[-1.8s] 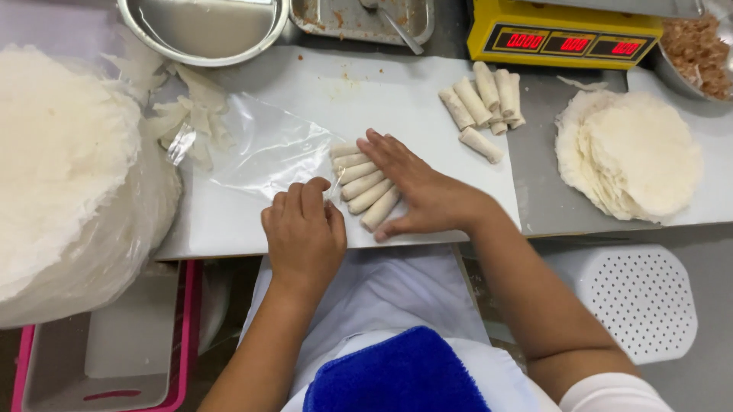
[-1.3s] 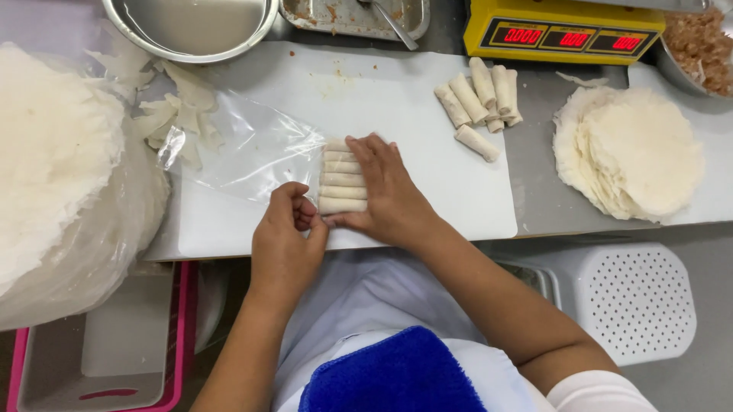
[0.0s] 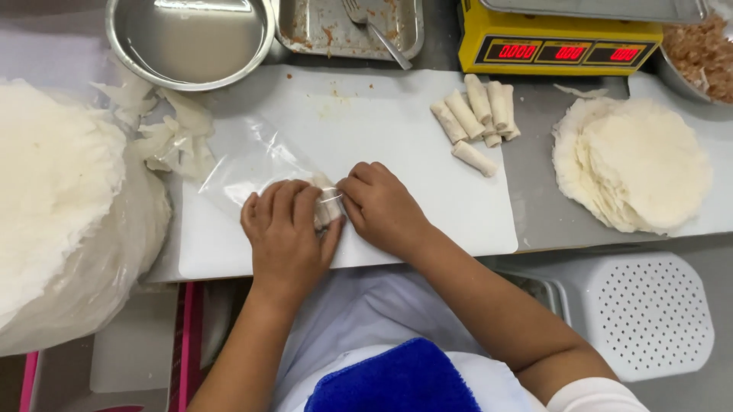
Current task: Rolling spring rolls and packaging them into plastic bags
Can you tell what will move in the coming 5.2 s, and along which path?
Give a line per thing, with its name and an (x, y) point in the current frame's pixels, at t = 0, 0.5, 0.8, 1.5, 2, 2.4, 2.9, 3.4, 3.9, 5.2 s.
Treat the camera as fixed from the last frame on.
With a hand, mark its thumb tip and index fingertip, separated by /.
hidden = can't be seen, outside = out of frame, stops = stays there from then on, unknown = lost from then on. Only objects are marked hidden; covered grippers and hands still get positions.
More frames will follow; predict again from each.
bunch of six spring rolls: (312, 201) (297, 197) (293, 197) (290, 196) (272, 183) (277, 160) (274, 157) (266, 166) (260, 169) (251, 164)
left hand: (336, 217)/(317, 195) (298, 252)/(281, 240) (293, 256)/(296, 255) (302, 244)/(301, 239) (276, 245)/(276, 215) (306, 174)/(281, 145) (278, 239)/(279, 222) (297, 251)/(288, 239) (227, 224)/(220, 196) (298, 239)/(297, 218)
right hand: (342, 194)/(341, 192) (356, 214)/(350, 196) (302, 245)/(307, 186) (307, 242)/(304, 192) (306, 205)/(305, 157) (344, 196)/(328, 163) (326, 200)/(314, 174) (322, 198)/(277, 154) (293, 196)/(276, 153) (263, 193)/(255, 143)

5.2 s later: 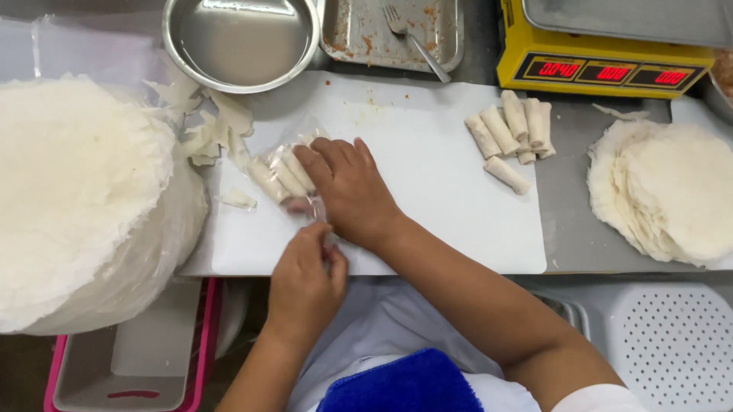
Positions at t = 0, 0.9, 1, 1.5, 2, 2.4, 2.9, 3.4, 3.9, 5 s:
clear plastic bag: (295, 181) (318, 166) (320, 167) (329, 186) (324, 186) (324, 184) (317, 182) (314, 185) (319, 192) (319, 190)
bunch of six spring rolls: (289, 167) (304, 142) (299, 136) (308, 162) (308, 162) (307, 159) (300, 164) (287, 166) (291, 160) (284, 160)
left hand: (329, 243)/(330, 223) (322, 146)/(309, 134) (324, 147)/(314, 138) (339, 230)/(333, 225) (354, 245)/(349, 226) (286, 191)/(284, 170) (335, 241)/(336, 228) (334, 238)/(336, 217) (287, 180)/(284, 156) (328, 249)/(341, 229)
right hand: (296, 195)/(294, 147) (357, 199)/(340, 169) (363, 193)/(348, 158) (389, 252)/(375, 234) (384, 253)/(360, 239) (380, 239)/(357, 230) (323, 221)/(318, 220) (338, 224)/(314, 208) (344, 215)/(310, 194) (440, 245)/(411, 254)

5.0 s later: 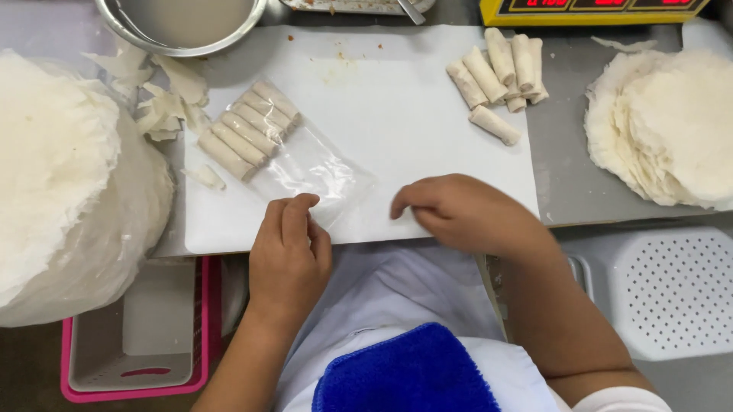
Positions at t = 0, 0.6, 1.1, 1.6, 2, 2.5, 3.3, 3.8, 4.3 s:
spring roll: (495, 125) (495, 125) (449, 175) (431, 195) (428, 198) (428, 200) (433, 205) stops
spring roll: (466, 85) (466, 85) (466, 85) (466, 79) (449, 167) (456, 167) stops
spring roll: (484, 74) (484, 74) (484, 74) (483, 65) (453, 151) stops
left hand: (301, 221)/(312, 198) (392, 228)/(414, 176) (453, 177)/(452, 165) (423, 174)/(423, 173) (415, 178)/(412, 179) (418, 180)/(416, 180) (424, 187)/(420, 186) (436, 192)/(433, 190) (433, 192)/(429, 189)
right hand: (422, 208)/(393, 219) (579, 179)/(572, 159) (488, 138)/(478, 134) (472, 97)/(484, 83) (467, 168)/(464, 162) (490, 187)/(465, 202) (496, 204)/(489, 208) (457, 202)/(450, 201) (455, 205)/(449, 205)

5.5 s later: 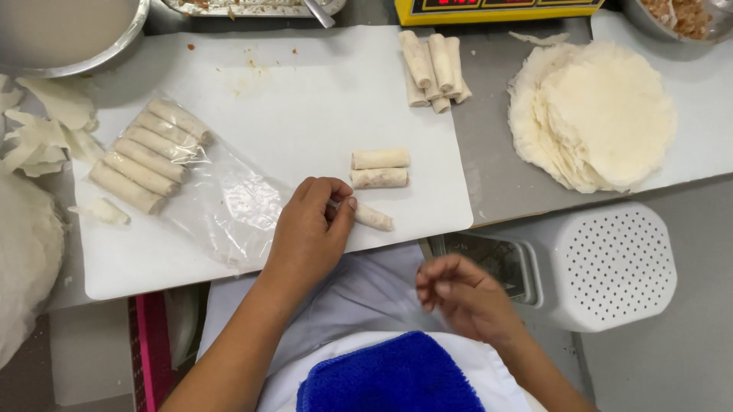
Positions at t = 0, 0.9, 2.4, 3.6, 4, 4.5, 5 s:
spring roll: (379, 179) (376, 203) (364, 197) (372, 200) (375, 199) (378, 200) (380, 205)
spring roll: (380, 159) (379, 187) (433, 140) (378, 183) (383, 186) (386, 186) (387, 191)
spring roll: hidden hidden hidden hidden hidden (391, 148) (395, 175)
left hand: (348, 202)/(349, 201) (350, 198)/(350, 184) (341, 198)/(355, 178) (347, 191)/(353, 161) (346, 198)/(362, 173) (352, 164)/(356, 135) (374, 170)/(380, 162)
right hand: (438, 290)/(432, 279) (396, 191)/(389, 171) (376, 208)/(367, 200) (400, 192)/(389, 180) (409, 92)/(429, 67) (402, 163)/(396, 143) (431, 77)/(445, 64)

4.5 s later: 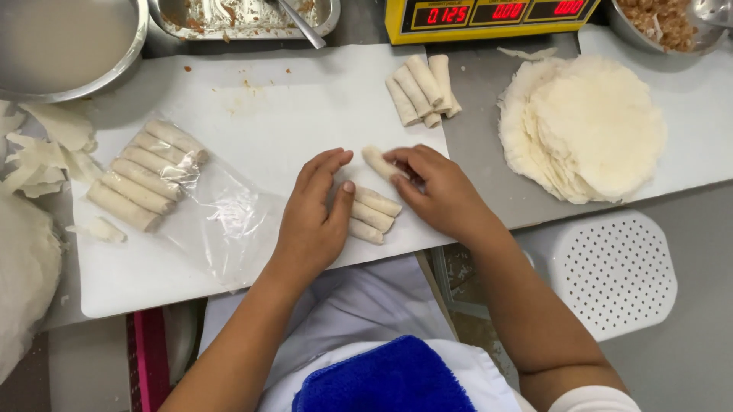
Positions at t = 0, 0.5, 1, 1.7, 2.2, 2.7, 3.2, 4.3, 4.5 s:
spring roll: (384, 165) (388, 192) (382, 189) (382, 188) (387, 191) (388, 194) (384, 189) (374, 199) (374, 199)
spring roll: hidden hidden (416, 156) (387, 167) (387, 170) (392, 180) (391, 177) (384, 183) (384, 183)
spring roll: (402, 101) (402, 101) (402, 101) (402, 101) (402, 101) (397, 95) (396, 163) (408, 156) (414, 166)
spring roll: hidden hidden (442, 157) (462, 145) stops
left hand: (344, 182)/(348, 153) (367, 186)/(373, 178) (359, 182)/(374, 170) (357, 183)/(365, 147) (370, 172)/(378, 156) (365, 170)/(374, 164) (357, 191)/(365, 161) (340, 233)/(343, 207) (334, 231)/(340, 206)
right hand: (394, 179)/(388, 159) (421, 95)/(435, 82) (445, 168)/(449, 153) (400, 178)/(394, 161) (399, 177)/(392, 174) (402, 117)/(405, 107) (410, 176)/(399, 158) (419, 167)/(417, 157) (424, 183)/(424, 168)

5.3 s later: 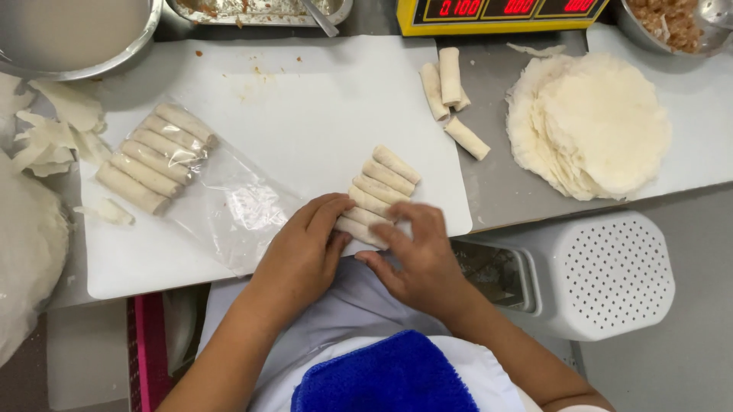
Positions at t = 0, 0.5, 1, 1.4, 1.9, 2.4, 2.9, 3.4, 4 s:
bunch of six spring rolls: (156, 158) (156, 158) (139, 154) (154, 161) stops
spring roll: (361, 232) (375, 224) (346, 193) (354, 258) (308, 272) (280, 264) (259, 263) (204, 245) hidden
spring roll: (368, 217) (374, 212) (349, 183) (346, 249) (299, 264) (274, 254) (255, 255) (213, 240) hidden
spring roll: (372, 204) (376, 199) (354, 171) (342, 236) (293, 252) (273, 240) (258, 240) (228, 234) hidden
spring roll: (380, 191) (370, 188) (347, 165) (322, 235) (266, 253) (246, 237) (223, 240) (211, 240) hidden
spring roll: (388, 177) (374, 172) (354, 148) (325, 217) (276, 230) (265, 215) (248, 217) (242, 227) hidden
spring roll: (396, 165) (378, 159) (362, 136) (325, 200) (276, 212) (270, 199) (256, 199) (260, 218) hidden
left hand: (346, 231)/(349, 199) (280, 257)/(300, 235) (209, 158)/(206, 128) (264, 243)/(279, 222) (249, 261)/(228, 237) (235, 271)/(219, 251) (242, 276)/(220, 254) (246, 291)/(225, 265) (245, 200)/(252, 204)
right hand: (360, 255)/(372, 227) (366, 235)/(377, 166) (328, 212)/(351, 129) (341, 274)/(324, 207) (298, 291)/(289, 239) (261, 297)/(262, 225) (254, 290)/(257, 239) (302, 222)/(293, 190) (300, 201)/(304, 212)

